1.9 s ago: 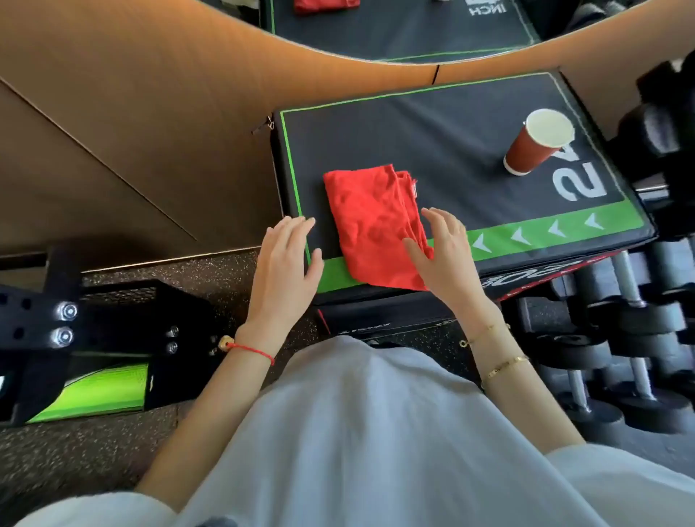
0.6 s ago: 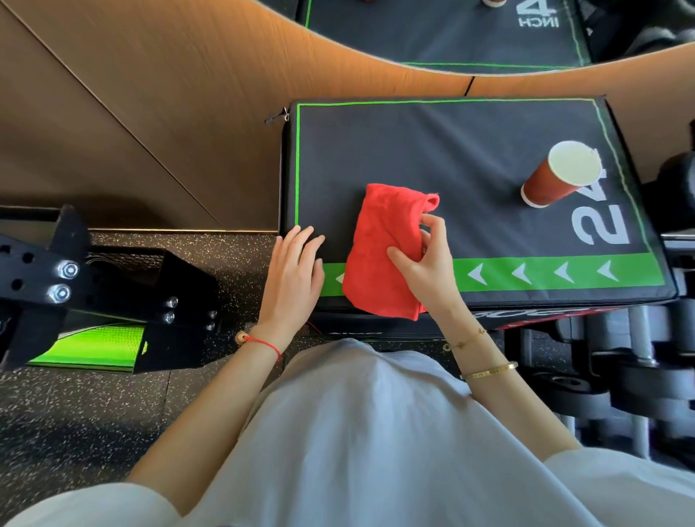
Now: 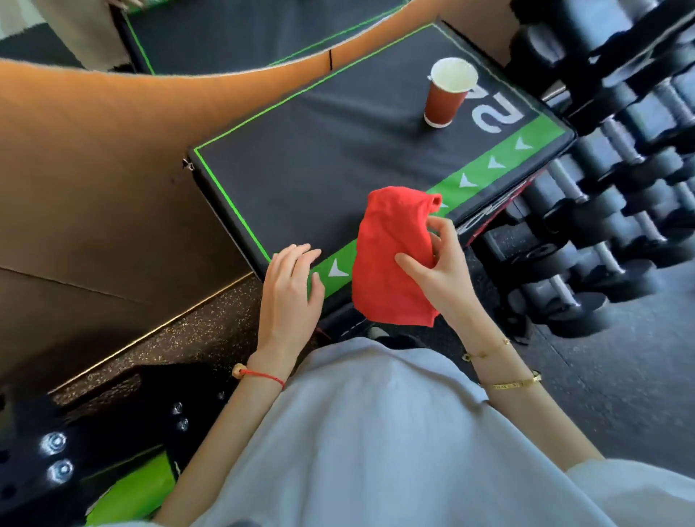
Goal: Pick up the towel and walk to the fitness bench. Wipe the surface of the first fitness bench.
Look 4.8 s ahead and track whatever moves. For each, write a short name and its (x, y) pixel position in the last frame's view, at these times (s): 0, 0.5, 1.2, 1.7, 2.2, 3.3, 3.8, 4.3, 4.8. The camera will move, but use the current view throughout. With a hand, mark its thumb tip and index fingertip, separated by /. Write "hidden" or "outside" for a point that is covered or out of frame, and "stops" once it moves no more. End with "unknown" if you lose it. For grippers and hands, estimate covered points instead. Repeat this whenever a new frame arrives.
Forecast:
red towel: (394, 255) (493, 434) outside outside outside outside outside outside outside
left hand: (311, 274)/(315, 253) (405, 362)/(424, 347) outside outside outside outside outside outside outside
right hand: (400, 258)/(415, 231) (490, 433)/(532, 424) outside outside outside outside outside outside outside

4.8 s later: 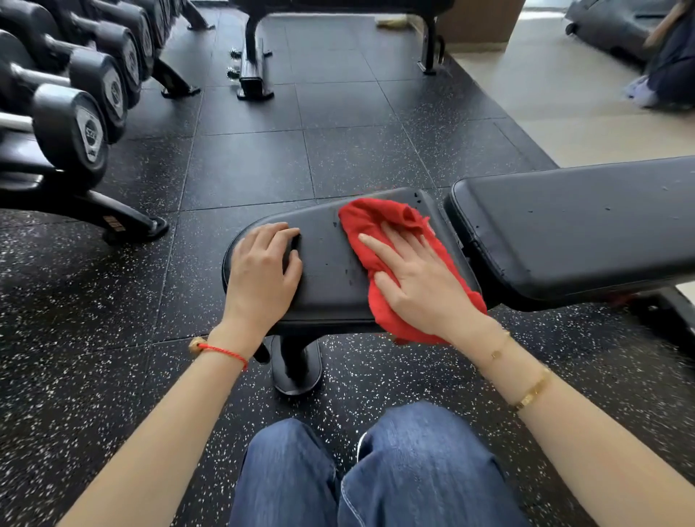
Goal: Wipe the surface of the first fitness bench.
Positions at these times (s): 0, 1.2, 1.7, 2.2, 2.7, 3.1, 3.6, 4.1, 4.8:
red towel: (408, 267) (349, 228) (318, 233) (385, 230) (412, 224) (416, 256) (422, 260) (425, 268) (412, 249)
left hand: (291, 255)/(292, 234) (250, 276)/(247, 251) (205, 280)/(203, 252) (271, 257)/(271, 235) (289, 254)/(285, 234) stops
right hand: (377, 271)/(365, 234) (312, 224)/(303, 192) (282, 239)/(269, 205) (349, 230)/(345, 197) (382, 219)/(381, 188) (392, 259)/(381, 223) (396, 264)/(386, 228) (395, 270)/(386, 230) (388, 247)/(376, 214)

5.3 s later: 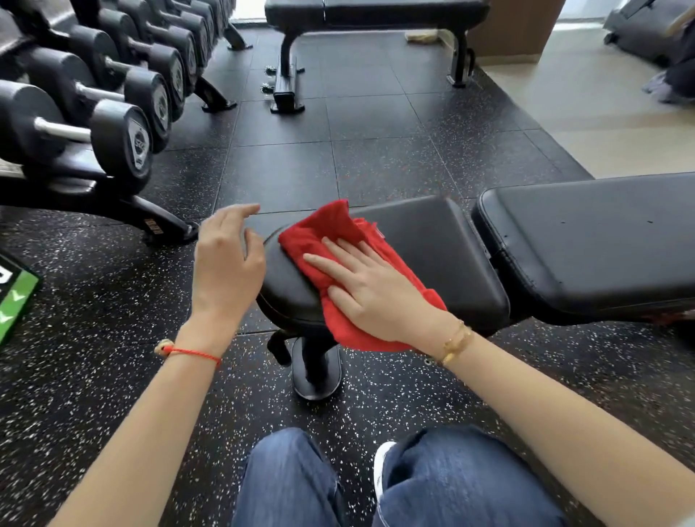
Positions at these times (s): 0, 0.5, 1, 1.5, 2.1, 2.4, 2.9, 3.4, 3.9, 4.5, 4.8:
red towel: (358, 278) (347, 286) (456, 284) (444, 240) (438, 229) (452, 250) (455, 245) (572, 233) (548, 256) (564, 274) (563, 222)
left hand: (246, 233)/(255, 208) (281, 242)/(287, 219) (380, 251)/(381, 229) (383, 258)/(382, 241) (392, 256)/(384, 244) (390, 257)/(387, 237) (391, 257)/(389, 238) (481, 229)/(469, 210) (473, 242)/(463, 220) stops
right hand: (331, 286)/(310, 251) (313, 297)/(294, 258) (433, 281)/(425, 240) (422, 235)/(417, 206) (419, 230)/(404, 201) (434, 250)/(410, 223) (443, 239)/(424, 215) (563, 226)/(541, 198) (520, 266)/(496, 238) (535, 284)/(513, 251) (536, 216)/(530, 187)

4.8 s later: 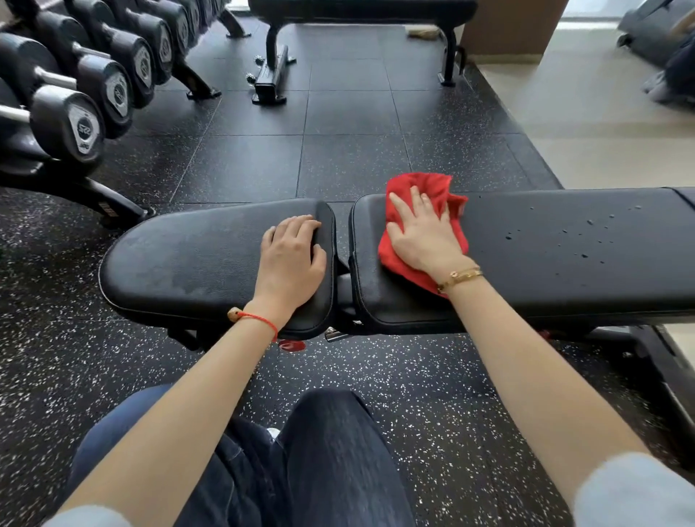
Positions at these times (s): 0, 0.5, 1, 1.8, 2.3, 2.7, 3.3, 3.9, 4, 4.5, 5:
red towel: (422, 230) (449, 231) (461, 231) (395, 279) (399, 247) (414, 236) (450, 232) (460, 230) (431, 227) (454, 227) (479, 257)
right hand: (393, 223)/(397, 193) (418, 222)/(421, 192) (433, 220)/(434, 191) (356, 282)/(345, 260) (366, 241)/(362, 212) (385, 226)/(381, 198) (425, 219)/(426, 191) (433, 215)/(433, 189) (404, 214)/(403, 187) (428, 214)/(426, 188) (457, 242)/(451, 213)

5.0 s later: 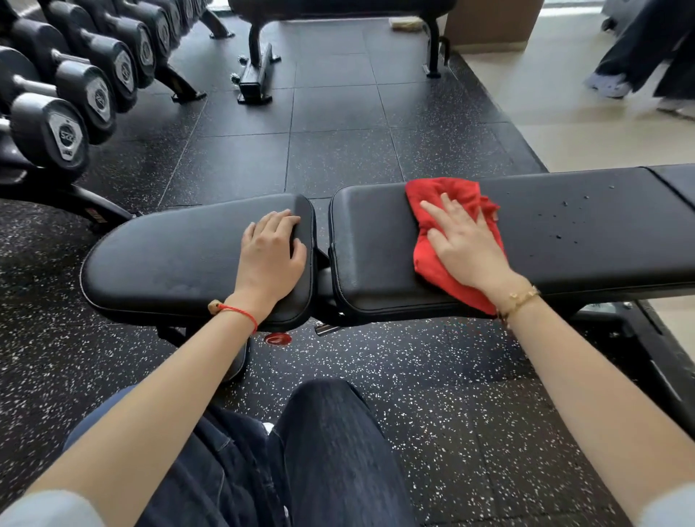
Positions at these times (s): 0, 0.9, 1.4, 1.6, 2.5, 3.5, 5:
red towel: (456, 242) (460, 218) (485, 228) (471, 237) (472, 250) (498, 217) (564, 235)
left hand: (295, 240)/(296, 219) (394, 249)/(396, 232) (396, 254)/(395, 230) (396, 256)/(393, 230) (397, 251)/(400, 230) (414, 249)/(404, 231) (445, 242)/(433, 222)
right hand: (433, 229)/(427, 200) (434, 209)/(428, 183) (461, 210)/(465, 186) (447, 225)/(442, 197) (448, 249)/(434, 216) (472, 212)/(461, 185) (544, 229)/(528, 199)

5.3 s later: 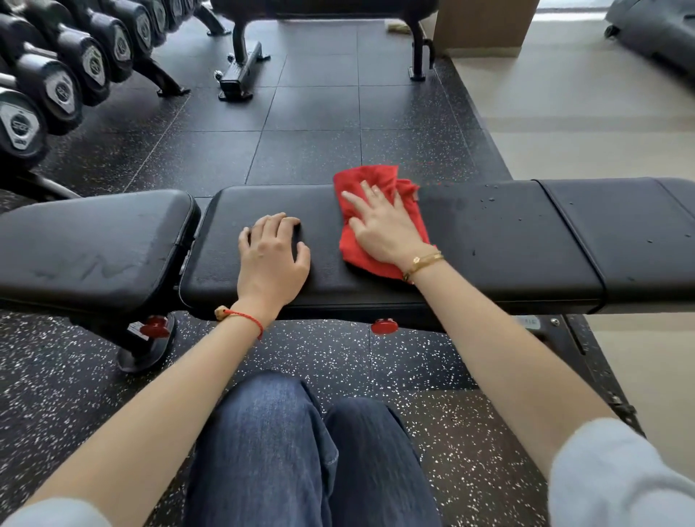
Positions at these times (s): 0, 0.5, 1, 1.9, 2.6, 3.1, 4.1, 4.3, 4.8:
red towel: (380, 219) (409, 213) (417, 222) (405, 241) (465, 250) (477, 213) (555, 246) (483, 241) (523, 224)
left hand: (298, 244)/(294, 224) (299, 244)/(294, 224) (298, 244)/(293, 224) (303, 243)/(298, 223) (389, 242)/(386, 220) stops
right hand: (353, 217)/(347, 189) (382, 203)/(380, 178) (391, 211)/(387, 184) (379, 238)/(368, 206) (441, 244)/(429, 213) (453, 205)/(448, 179) (532, 228)/(533, 201) (460, 231)/(455, 199) (500, 210)/(500, 184)

